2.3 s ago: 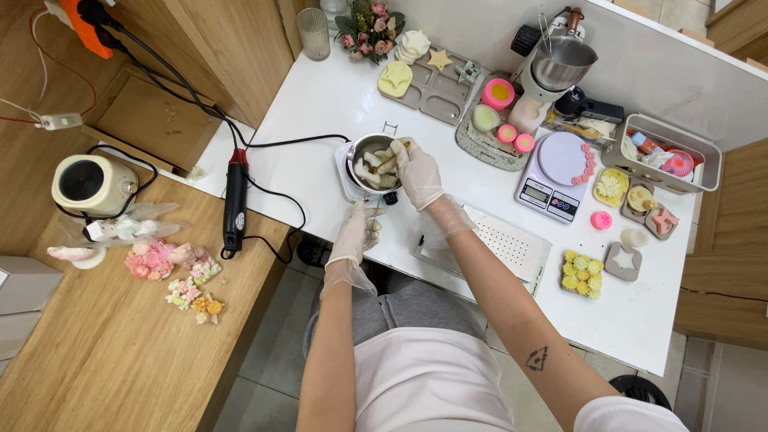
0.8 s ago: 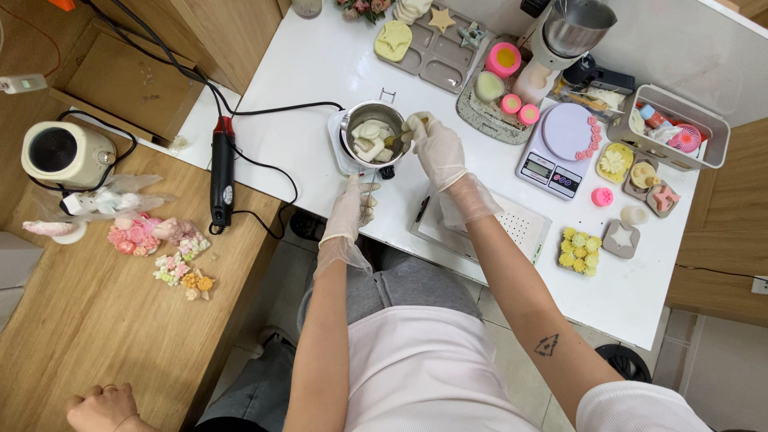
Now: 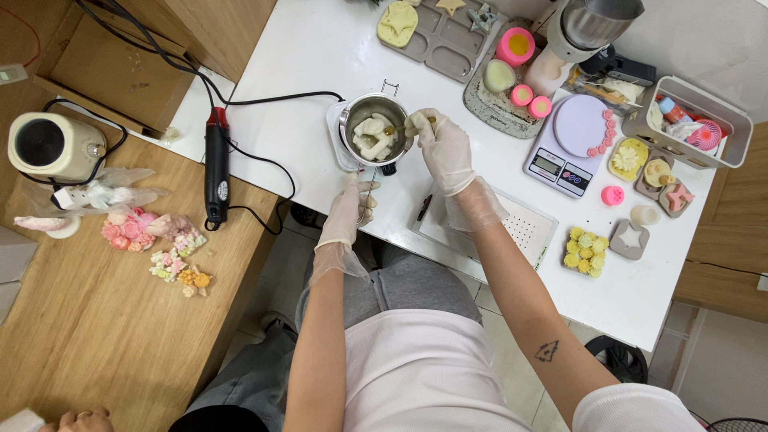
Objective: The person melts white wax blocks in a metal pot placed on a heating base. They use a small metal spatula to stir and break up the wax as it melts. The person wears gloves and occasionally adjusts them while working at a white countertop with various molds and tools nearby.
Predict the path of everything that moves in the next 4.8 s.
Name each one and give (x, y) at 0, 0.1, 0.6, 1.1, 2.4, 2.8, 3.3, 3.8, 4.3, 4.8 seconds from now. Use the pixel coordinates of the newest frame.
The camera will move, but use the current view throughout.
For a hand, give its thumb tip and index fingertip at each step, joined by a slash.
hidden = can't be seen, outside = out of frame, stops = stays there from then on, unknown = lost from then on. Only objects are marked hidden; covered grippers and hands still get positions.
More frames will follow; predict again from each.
right hand: (411, 119)/(406, 124) (403, 127)/(400, 130) (388, 126)/(391, 129) (394, 128)/(394, 127) (420, 123)/(422, 119) (415, 131)/(412, 132) (417, 139)/(414, 137) (406, 137)/(399, 134) (409, 136)/(406, 134) (406, 136)/(399, 134)

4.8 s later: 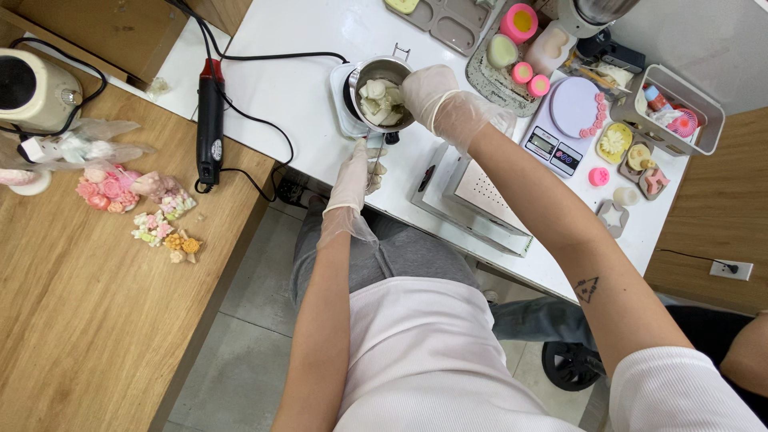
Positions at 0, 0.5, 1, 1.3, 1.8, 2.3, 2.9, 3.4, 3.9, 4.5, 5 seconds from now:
small metal spatula: (398, 107) (394, 101) (389, 106) (390, 105) (396, 110) (392, 106) (394, 108) (390, 100) (389, 108) (386, 105) (383, 102)

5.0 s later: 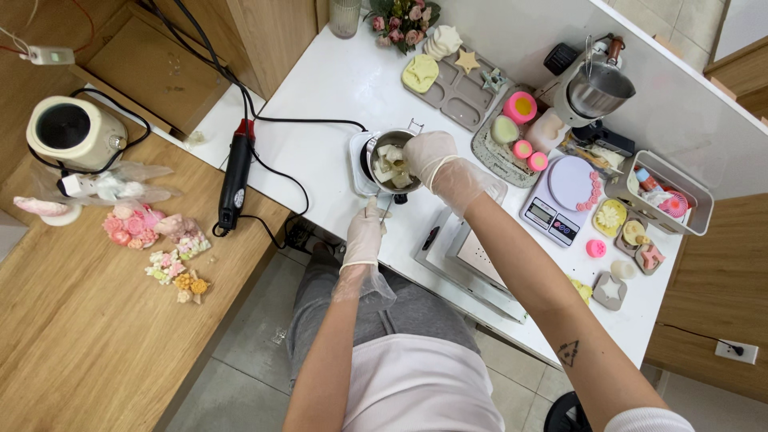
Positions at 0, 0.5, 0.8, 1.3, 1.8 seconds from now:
small metal spatula: (400, 166) (400, 165) (401, 153) (422, 162) (417, 155)
right hand: (416, 167)/(420, 164) (421, 169)/(421, 164) (417, 160)/(418, 158) (424, 164)/(421, 145) (421, 147)/(416, 142)

